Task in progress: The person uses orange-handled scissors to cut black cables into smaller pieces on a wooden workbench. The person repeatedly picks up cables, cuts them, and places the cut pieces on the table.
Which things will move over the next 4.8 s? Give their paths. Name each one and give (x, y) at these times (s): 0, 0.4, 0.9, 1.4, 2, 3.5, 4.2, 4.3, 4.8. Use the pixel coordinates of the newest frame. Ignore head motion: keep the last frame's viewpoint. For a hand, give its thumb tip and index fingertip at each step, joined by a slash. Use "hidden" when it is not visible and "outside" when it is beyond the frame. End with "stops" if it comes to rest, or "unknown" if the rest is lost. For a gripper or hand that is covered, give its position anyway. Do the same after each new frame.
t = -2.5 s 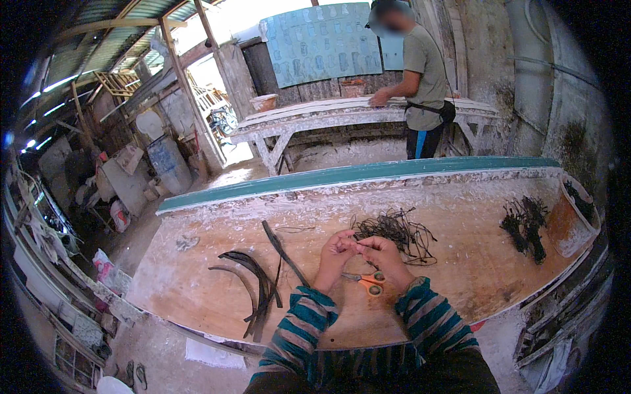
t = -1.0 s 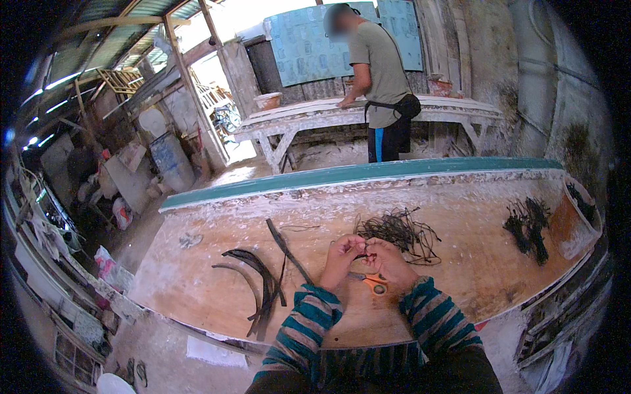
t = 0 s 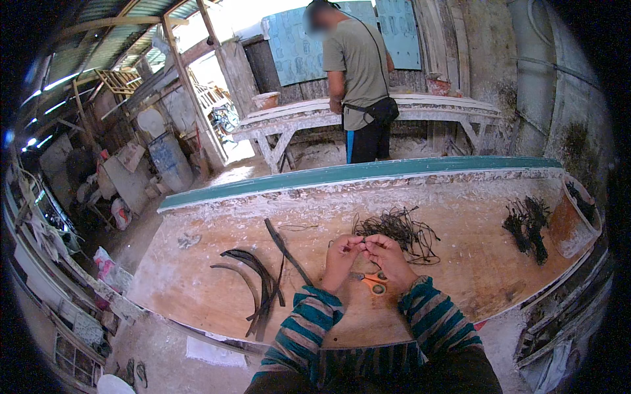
short black cable strip: (363, 247) (363, 249) (367, 254) (368, 255) (367, 254) (365, 255) (373, 258) (373, 258) (366, 251)
left hand: (362, 245)/(361, 239) (363, 245)/(362, 241) (360, 245)/(360, 240) (362, 245)/(361, 239) (361, 245)/(362, 242) (362, 249)/(365, 252) (355, 248)/(362, 251) (354, 247)/(361, 250) (360, 243)/(362, 240)
right hand: (369, 243)/(365, 241) (369, 244)/(367, 242) (368, 243)/(366, 243) (368, 244)/(364, 242) (368, 245)/(365, 245) (369, 247)/(363, 246) (377, 245)/(381, 238) (377, 245)/(381, 239) (373, 240)/(376, 238)

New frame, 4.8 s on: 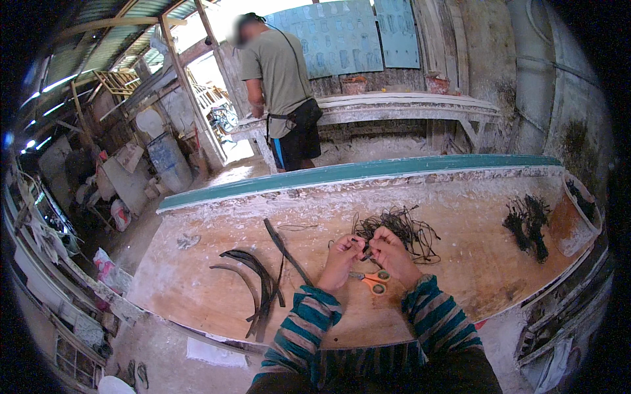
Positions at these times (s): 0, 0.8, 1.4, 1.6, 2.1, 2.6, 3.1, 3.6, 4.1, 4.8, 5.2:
short black cable strip: (367, 250) (368, 248) (365, 246) (367, 247) (368, 253) (368, 254) (372, 244) (368, 241) (363, 238) (359, 235) (359, 245)
left hand: (361, 243)/(363, 239) (357, 239)/(361, 239) (364, 245)/(365, 243) (365, 247)/(366, 245) (367, 250)/(368, 252) (364, 251)/(368, 253) (373, 256)/(373, 236) (360, 245)/(359, 232) (349, 242)/(351, 233) (344, 242)/(343, 233) (347, 242)/(344, 232)
right hand: (373, 240)/(377, 238) (361, 249)/(362, 252) (365, 248)/(366, 249) (365, 250)/(369, 250) (368, 251)/(369, 256) (372, 252)/(369, 258) (382, 230)/(380, 231) (378, 231)/(375, 230) (385, 225)/(374, 230) (378, 235)/(369, 226) (374, 240)/(369, 237)

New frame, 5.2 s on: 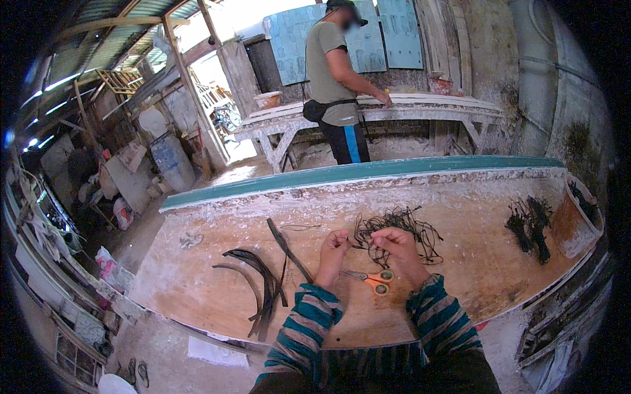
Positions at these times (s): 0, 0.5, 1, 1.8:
short black cable strip: (362, 245) (377, 238) (374, 237) (352, 252)
left hand: (350, 242)/(347, 232) (376, 257)/(374, 235) (361, 245)/(358, 238) (345, 239)/(343, 237)
right hand: (377, 240)/(372, 237) (381, 240)/(384, 226) (391, 229)/(388, 225) (357, 268)/(360, 268)

